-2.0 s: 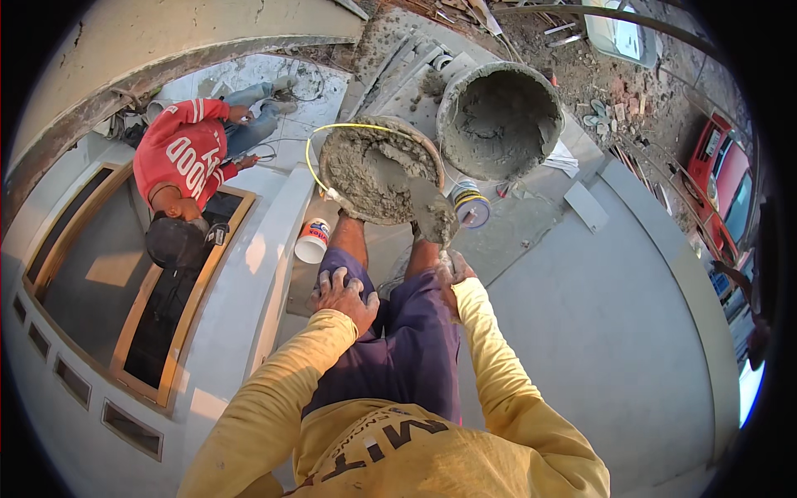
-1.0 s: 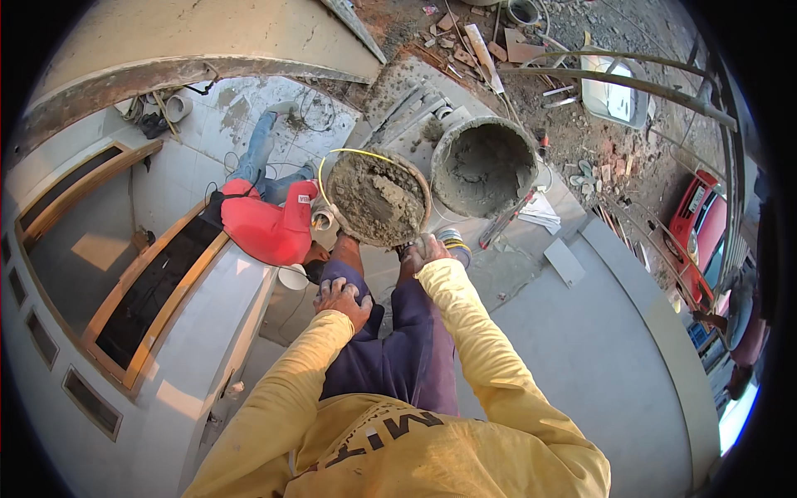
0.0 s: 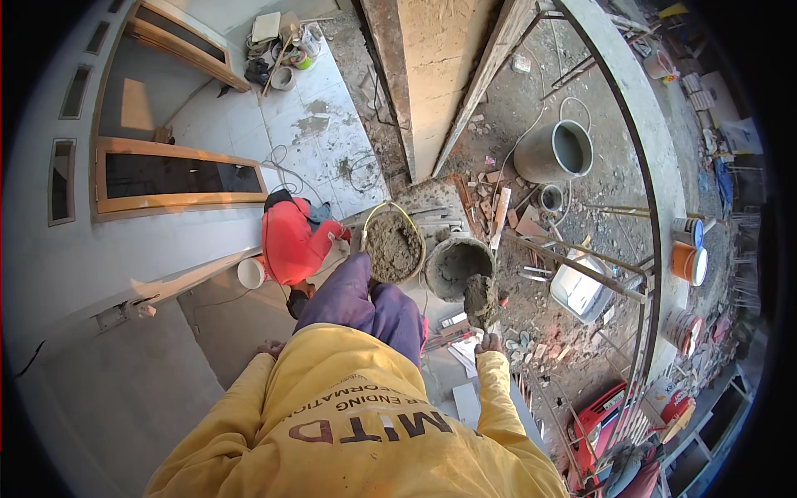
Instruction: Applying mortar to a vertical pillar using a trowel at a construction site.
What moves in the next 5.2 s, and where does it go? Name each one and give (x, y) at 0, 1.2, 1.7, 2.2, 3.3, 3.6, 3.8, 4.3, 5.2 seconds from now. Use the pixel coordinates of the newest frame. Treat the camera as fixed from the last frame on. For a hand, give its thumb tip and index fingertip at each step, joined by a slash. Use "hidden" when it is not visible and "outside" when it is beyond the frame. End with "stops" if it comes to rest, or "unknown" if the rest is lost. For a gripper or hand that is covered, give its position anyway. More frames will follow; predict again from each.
pointed metal trowel: (482, 305) (216, 143) (371, 78) (360, 83) (408, 112) (404, 103) (401, 119) (391, 93) (411, 115)
left hand: (285, 343)/(276, 344) (311, 286)/(311, 290) (293, 283)/(298, 288) (300, 273)/(304, 276) (294, 294)/(297, 297) (290, 280)/(292, 284) (289, 265)/(292, 269) (290, 274)/(292, 276) (275, 280)/(279, 281)
right hand: (476, 347)/(476, 342) (276, 198)/(294, 158) (386, 139)/(407, 133) (341, 139)/(364, 127) (370, 166)/(391, 166) (367, 153)/(398, 153) (359, 169)/(393, 163) (336, 139)/(366, 148) (369, 161)/(397, 166)

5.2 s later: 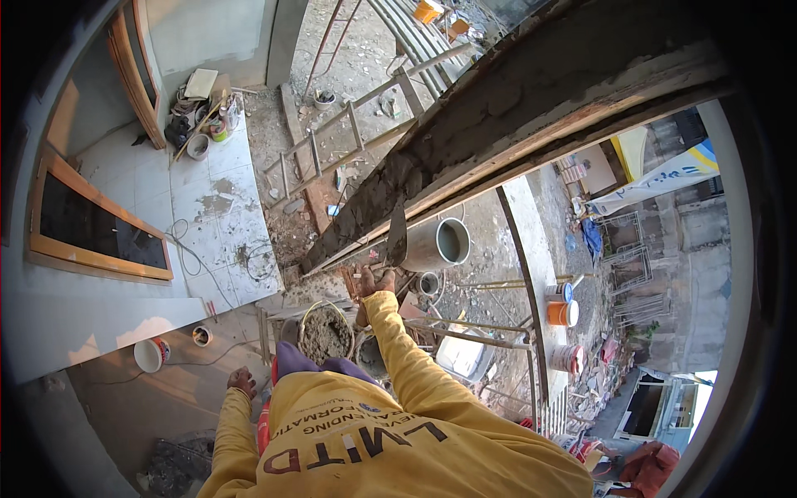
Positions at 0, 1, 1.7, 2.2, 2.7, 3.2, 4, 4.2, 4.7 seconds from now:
pointed metal trowel: (396, 239) (393, 234) (389, 232) (389, 236) (385, 235) (377, 233) (392, 240) (410, 214) (406, 298)
right hand: (363, 272)/(378, 276) (350, 258)/(363, 268) (344, 253)/(357, 263) (338, 260)/(357, 265) (335, 262)/(356, 266) (336, 267)/(360, 262) (359, 271)/(380, 269) (368, 250)/(387, 248) (380, 330)/(392, 331)

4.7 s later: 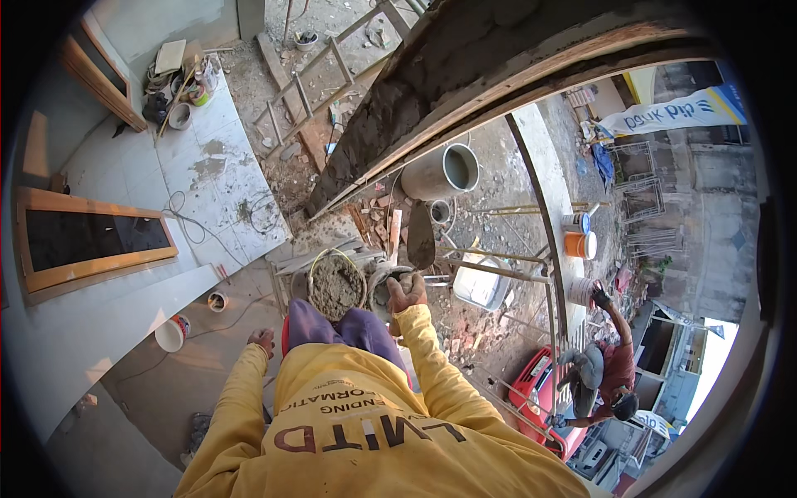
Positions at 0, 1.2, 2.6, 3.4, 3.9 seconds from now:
pointed metal trowel: (421, 242) (352, 297) (356, 305) (381, 284) (362, 282)
right hand: (394, 281)/(408, 278) (357, 316)/(363, 314) (375, 329)/(375, 326) (356, 304)/(357, 296) (383, 312)/(383, 301)

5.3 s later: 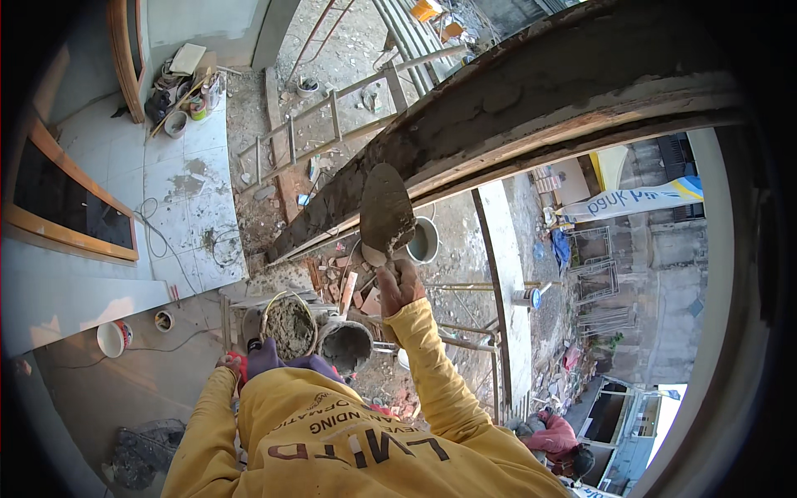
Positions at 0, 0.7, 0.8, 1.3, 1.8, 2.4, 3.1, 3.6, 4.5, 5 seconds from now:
pointed metal trowel: (386, 218) (399, 186) (407, 191) (402, 242) (344, 338) (333, 331) (292, 355) (289, 351) (310, 340) (322, 306)
left hand: (238, 359)/(231, 360) (228, 360)/(222, 358) (226, 362)/(221, 361) (237, 365)/(232, 366) (279, 387)/(257, 366) (289, 403)/(260, 377) (282, 407)/(250, 384) (280, 409)/(248, 385) (280, 396)/(250, 377) (246, 366)/(230, 363)
right hand: (379, 270)/(387, 268) (368, 229)/(379, 229) (370, 233)/(381, 234) (365, 284)/(374, 286) (344, 368)/(349, 364) (315, 359)/(319, 353) (308, 393)/(309, 388) (311, 390)/(301, 372) (328, 369)/(326, 363) (363, 341)/(364, 326)

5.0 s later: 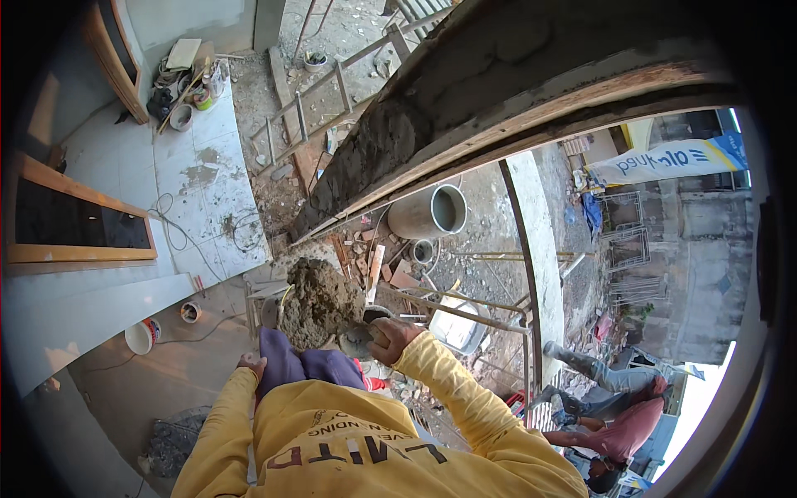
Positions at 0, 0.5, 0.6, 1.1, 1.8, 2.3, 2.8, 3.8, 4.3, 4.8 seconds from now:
pointed metal trowel: (329, 308) (460, 126) (478, 138) (373, 162) (406, 142) (431, 151) (397, 184) (348, 190) (384, 154) (423, 137)
left hand: (263, 361)/(249, 357) (260, 344)/(251, 343) (252, 346)/(246, 345) (243, 344)/(240, 347) (233, 352)/(228, 351) (234, 356)/(233, 356) (242, 356)/(239, 354) stops
right hand: (375, 345)/(376, 328) (469, 208)/(452, 206) (484, 232)/(468, 227) (337, 229)/(369, 216) (366, 199)/(386, 190) (386, 213)/(397, 202) (356, 242)/(371, 239) (326, 231)/(343, 234) (357, 207)/(371, 209) (380, 201)/(400, 194)

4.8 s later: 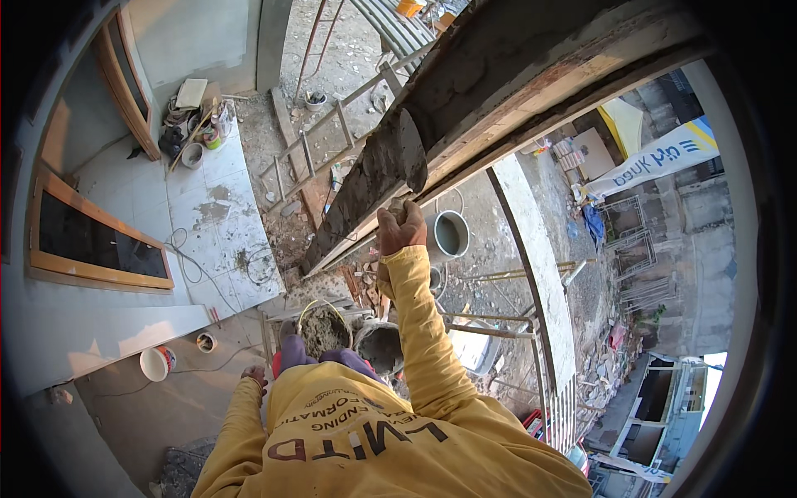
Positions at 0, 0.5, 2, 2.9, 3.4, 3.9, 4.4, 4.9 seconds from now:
pointed metal trowel: (412, 159) (420, 222) (403, 206) (346, 362) (338, 352) (334, 354) (341, 341) (331, 355)
left hand: (261, 365)/(259, 367) (269, 359)/(266, 357) (271, 358)/(265, 353) (316, 415)/(282, 396) (323, 416)/(287, 399) stops
right hand: (383, 211)/(399, 206) (388, 271)/(401, 264) (410, 265)/(405, 262) (343, 391)/(346, 388) (353, 380)/(350, 373) (336, 373)/(335, 374) (343, 366)/(347, 358) (343, 373)/(349, 378)

